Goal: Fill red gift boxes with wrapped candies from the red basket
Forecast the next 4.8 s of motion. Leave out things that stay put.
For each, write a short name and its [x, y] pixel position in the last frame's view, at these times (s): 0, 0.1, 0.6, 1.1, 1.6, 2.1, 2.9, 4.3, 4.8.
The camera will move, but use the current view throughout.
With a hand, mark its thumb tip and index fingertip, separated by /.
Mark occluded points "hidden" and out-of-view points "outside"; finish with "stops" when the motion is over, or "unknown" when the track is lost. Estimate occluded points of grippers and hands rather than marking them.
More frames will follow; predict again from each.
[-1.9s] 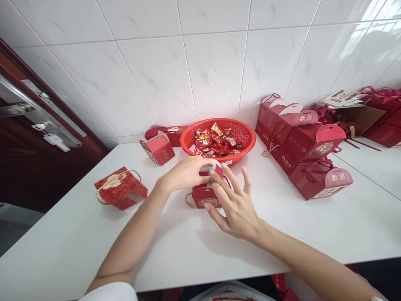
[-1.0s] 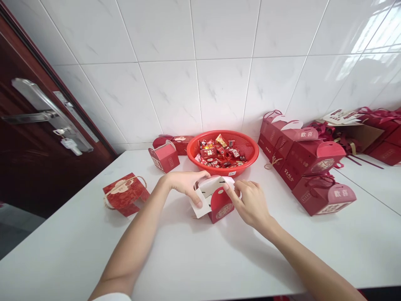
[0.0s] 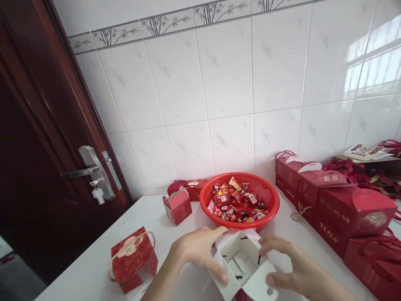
gold and red biscuit packet: [235, 184] [235, 184] [235, 184] [234, 182] [237, 178] [256, 171] [263, 179] [252, 182] [260, 176]
left hand: [225, 290]/[229, 238] [225, 291]/[228, 240] [226, 223]/[226, 215] [234, 218]/[235, 213] [235, 219]/[236, 213] [233, 220]/[236, 214] [254, 207]/[255, 197] [243, 191]/[240, 174] [247, 202]/[251, 200]
right hand: [267, 279]/[261, 256] [266, 279]/[260, 256] [259, 197]/[258, 201] [230, 181]/[232, 179] [231, 169]/[231, 170] [251, 167]/[252, 168] [259, 176]/[260, 174] [250, 183]/[249, 178] [257, 175]/[258, 174]

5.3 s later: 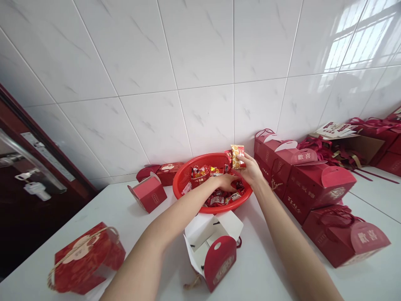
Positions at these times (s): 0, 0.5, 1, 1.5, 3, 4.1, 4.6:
small red gift box with round gold emblem: [213, 249] [213, 249] [213, 249] [213, 249] [236, 253] [235, 262] [225, 253]
gold and red biscuit packet: [238, 157] [238, 157] [238, 158] [225, 174] [230, 216] [229, 229] [214, 227]
bunch of red wrapped candies: hidden [226, 182] [216, 163] [193, 184] hidden [224, 268] [214, 257]
left hand: [235, 191]/[241, 186] [226, 189]/[229, 187] [226, 162]/[225, 160] [206, 192]/[204, 172] [231, 274]/[227, 234] outside/[230, 231] [222, 294]/[224, 231]
right hand: [234, 156]/[236, 154] [235, 156]/[236, 154] [234, 156]/[234, 154] [224, 176]/[220, 164] [230, 232]/[235, 224] [230, 245]/[230, 240] [213, 230]/[209, 219]

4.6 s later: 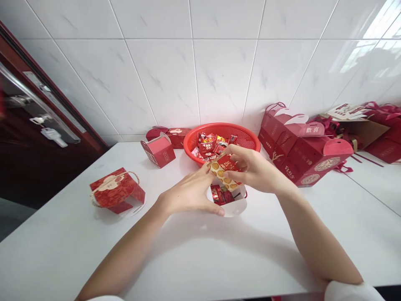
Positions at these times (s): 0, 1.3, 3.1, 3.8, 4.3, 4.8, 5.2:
small red gift box with round gold emblem: [228, 196] [223, 195] [226, 196] [228, 195] [226, 194] [225, 193] [238, 186]
left hand: [227, 214]/[230, 180] [222, 213]/[224, 176] [222, 187]/[230, 171] [229, 184]/[224, 191] [224, 192]/[221, 188] [223, 185]/[222, 173] [222, 173]/[229, 152]
right hand: [225, 173]/[222, 165] [228, 189]/[222, 197] unknown

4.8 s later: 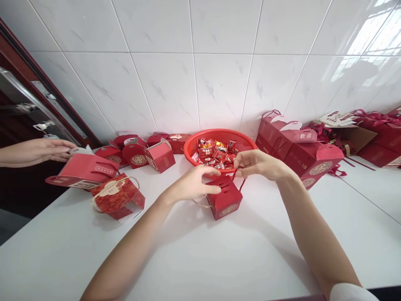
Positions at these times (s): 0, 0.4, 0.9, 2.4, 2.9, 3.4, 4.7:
small red gift box with round gold emblem: [224, 197] [237, 190] [245, 188] hidden [331, 177] stops
red floral gift box with rope handles: [117, 197] [117, 197] [117, 197] [117, 197] [117, 197] [117, 197] [173, 187]
left hand: [223, 189]/[222, 177] [222, 177]/[228, 157] [224, 175]/[226, 157] [212, 166]/[213, 172] [212, 166]/[213, 172] [210, 166]/[213, 172] [170, 164]/[181, 157]
right hand: [235, 177]/[237, 170] [228, 178]/[237, 176] [254, 162]/[264, 169] unknown

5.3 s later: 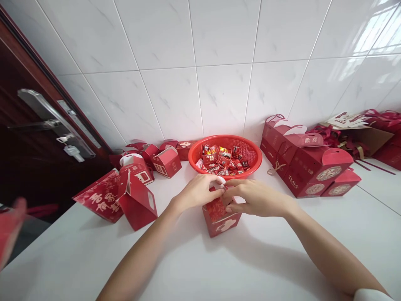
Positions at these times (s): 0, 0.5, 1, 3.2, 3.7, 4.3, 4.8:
red floral gift box with rope handles: [221, 213] [214, 215] [228, 210] stops
white and red patterned snack packet: hidden hidden hidden [241, 145] [243, 145] [245, 145] [265, 126]
red candy packet with white lettering: hidden hidden hidden hidden hidden [234, 146] [250, 138]
left hand: [221, 191]/[226, 188] [192, 217]/[212, 184] [211, 222]/[225, 182] [220, 168]/[219, 163] [228, 149]/[225, 148] [231, 140]/[229, 139] [222, 169]/[224, 167]
right hand: [229, 206]/[232, 209] [231, 217]/[233, 200] [240, 210]/[243, 193] [237, 142]/[239, 140] [239, 142]/[240, 142] [233, 146]/[237, 142] [251, 139]/[251, 133]

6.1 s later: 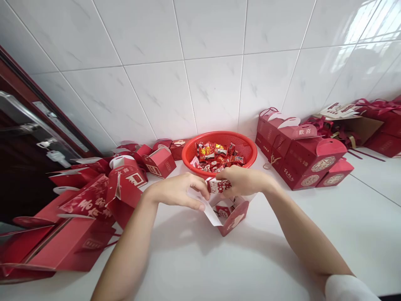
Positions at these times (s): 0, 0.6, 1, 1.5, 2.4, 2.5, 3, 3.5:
white and red patterned snack packet: [219, 186] [230, 178] [225, 207] hidden hidden hidden hidden hidden
left hand: [207, 210]/[209, 204] [203, 209]/[210, 207] [202, 209]/[209, 208] [205, 209]/[210, 212] [213, 197]/[205, 192] [214, 198]/[207, 192] [215, 206]/[215, 196] [233, 214]/[229, 208]
right hand: [224, 196]/[224, 190] [231, 179]/[223, 176] [227, 187]/[218, 183] [209, 209]/[215, 215] [228, 217]/[236, 202] [227, 222]/[234, 206] [233, 222]/[235, 204] [233, 214]/[231, 193]

